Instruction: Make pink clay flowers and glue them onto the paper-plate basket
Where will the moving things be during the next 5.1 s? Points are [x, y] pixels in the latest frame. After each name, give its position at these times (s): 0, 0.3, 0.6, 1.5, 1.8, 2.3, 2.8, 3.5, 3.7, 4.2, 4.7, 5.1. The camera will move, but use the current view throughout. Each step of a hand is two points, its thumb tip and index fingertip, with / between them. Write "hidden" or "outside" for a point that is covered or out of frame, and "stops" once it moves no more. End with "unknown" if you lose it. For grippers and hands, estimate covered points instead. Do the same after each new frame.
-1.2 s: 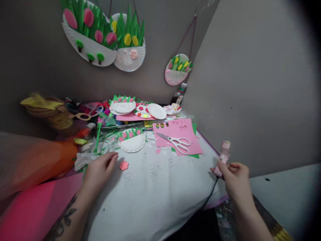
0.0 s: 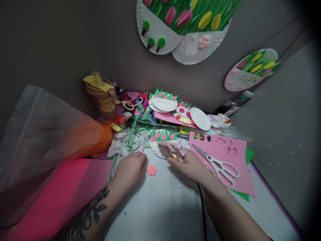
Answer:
pink hot glue gun: [173, 151] [172, 150] [172, 150] [173, 150] [172, 150] [174, 150] [173, 149] [197, 144] [212, 141] [315, 225] [291, 220] [276, 217]
right hand: [170, 159]/[162, 146] [169, 159]/[163, 150] [169, 158]/[164, 154] [171, 158]/[166, 154] [169, 157]/[166, 157] [172, 159]/[169, 158] [171, 157]/[167, 155] [194, 143]/[184, 145] [225, 139]/[202, 140] [291, 229]/[282, 214] unknown

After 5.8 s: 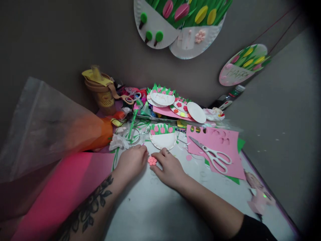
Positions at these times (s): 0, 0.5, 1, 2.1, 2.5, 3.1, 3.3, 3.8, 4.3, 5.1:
pink clay flower: [152, 161] [156, 138] stops
lump of pink clay: hidden hidden hidden hidden hidden hidden hidden [156, 154] [164, 160] [162, 160]
left hand: [146, 153]/[144, 155] [146, 153]/[144, 156] [146, 153]/[145, 155] [145, 153]/[144, 155] [145, 152]/[144, 154] [145, 151]/[147, 149] [144, 150]/[148, 145] [161, 152]/[158, 155] [165, 158]/[164, 162] [165, 158]/[161, 155]
right hand: [153, 166]/[152, 157] [157, 140]/[157, 134] [155, 141]/[156, 132] [156, 144]/[155, 137] [155, 145]/[154, 139] [158, 145]/[155, 138] [165, 144]/[160, 136] [164, 161]/[164, 148] [168, 161]/[164, 156] [165, 161]/[162, 158]

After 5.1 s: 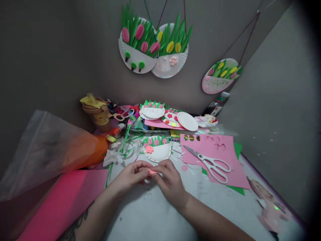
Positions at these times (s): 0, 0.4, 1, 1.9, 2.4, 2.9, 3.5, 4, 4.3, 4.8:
lump of pink clay: [151, 172] [152, 172] [146, 168] [141, 163] [133, 159] [136, 158] [145, 163] [146, 164] [144, 166] [138, 160]
left hand: [152, 169]/[152, 167] [152, 172]/[151, 164] [149, 167]/[149, 163] [141, 164]/[142, 161] [139, 158]/[137, 154] [140, 158]/[134, 149] [148, 167]/[144, 157] [148, 169]/[146, 162] [149, 167]/[148, 164] [141, 158]/[144, 156]
right hand: [154, 172]/[150, 170] [156, 172]/[152, 170] [154, 175]/[150, 166] [135, 130]/[134, 127] unknown

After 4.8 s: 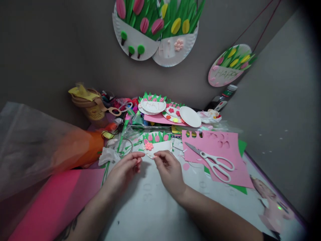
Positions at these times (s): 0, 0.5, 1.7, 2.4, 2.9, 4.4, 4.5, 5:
lump of pink clay: [137, 161] [133, 170] [130, 170] [126, 169] [135, 171] [144, 167] [145, 167] [146, 170]
tiny pink clay ball: hidden [148, 167] [148, 166] [142, 161] [148, 169] [149, 166] stops
left hand: [140, 158]/[144, 156] [147, 165]/[150, 171] [147, 166]/[148, 168] [141, 162]/[142, 163] [149, 167]/[145, 175] [147, 166]/[148, 167] [147, 165]/[148, 166] [149, 165]/[148, 171]
right hand: [156, 158]/[154, 158] [150, 166]/[145, 164] [151, 166]/[150, 165] [158, 183]/[155, 169] [148, 172]/[145, 167] [150, 168]/[146, 164] [150, 168]/[144, 161] [150, 166]/[148, 168]

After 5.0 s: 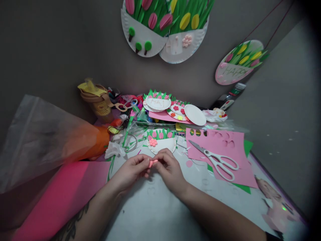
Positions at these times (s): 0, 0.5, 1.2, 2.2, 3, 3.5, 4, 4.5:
lump of pink clay: [151, 163] [149, 162] [146, 160] [139, 154] [137, 152] [133, 151] [135, 151] [139, 155]
tiny pink clay ball: [155, 161] [155, 159] hidden hidden hidden hidden [130, 171] hidden
left hand: [154, 159]/[152, 165] [149, 156]/[152, 162] [128, 148]/[146, 148] [113, 147]/[133, 142] [111, 145]/[131, 141] [112, 146]/[131, 142] [114, 145]/[133, 142] [115, 146]/[134, 142]
right hand: [154, 160]/[152, 162] [156, 159]/[152, 156] [146, 183]/[132, 177] [146, 184]/[128, 180] [147, 183]/[128, 178] [141, 185]/[126, 181] [141, 184]/[126, 177] [142, 184]/[125, 176]

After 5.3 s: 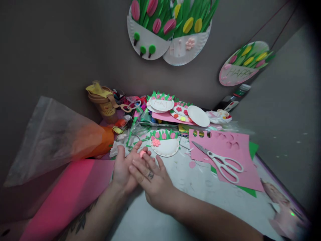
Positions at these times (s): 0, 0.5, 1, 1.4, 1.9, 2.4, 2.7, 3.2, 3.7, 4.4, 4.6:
lump of pink clay: [142, 154] [144, 155] [143, 155] [138, 151] [136, 150] [136, 150] [136, 150] [137, 151] [139, 152] [139, 153] [137, 152]

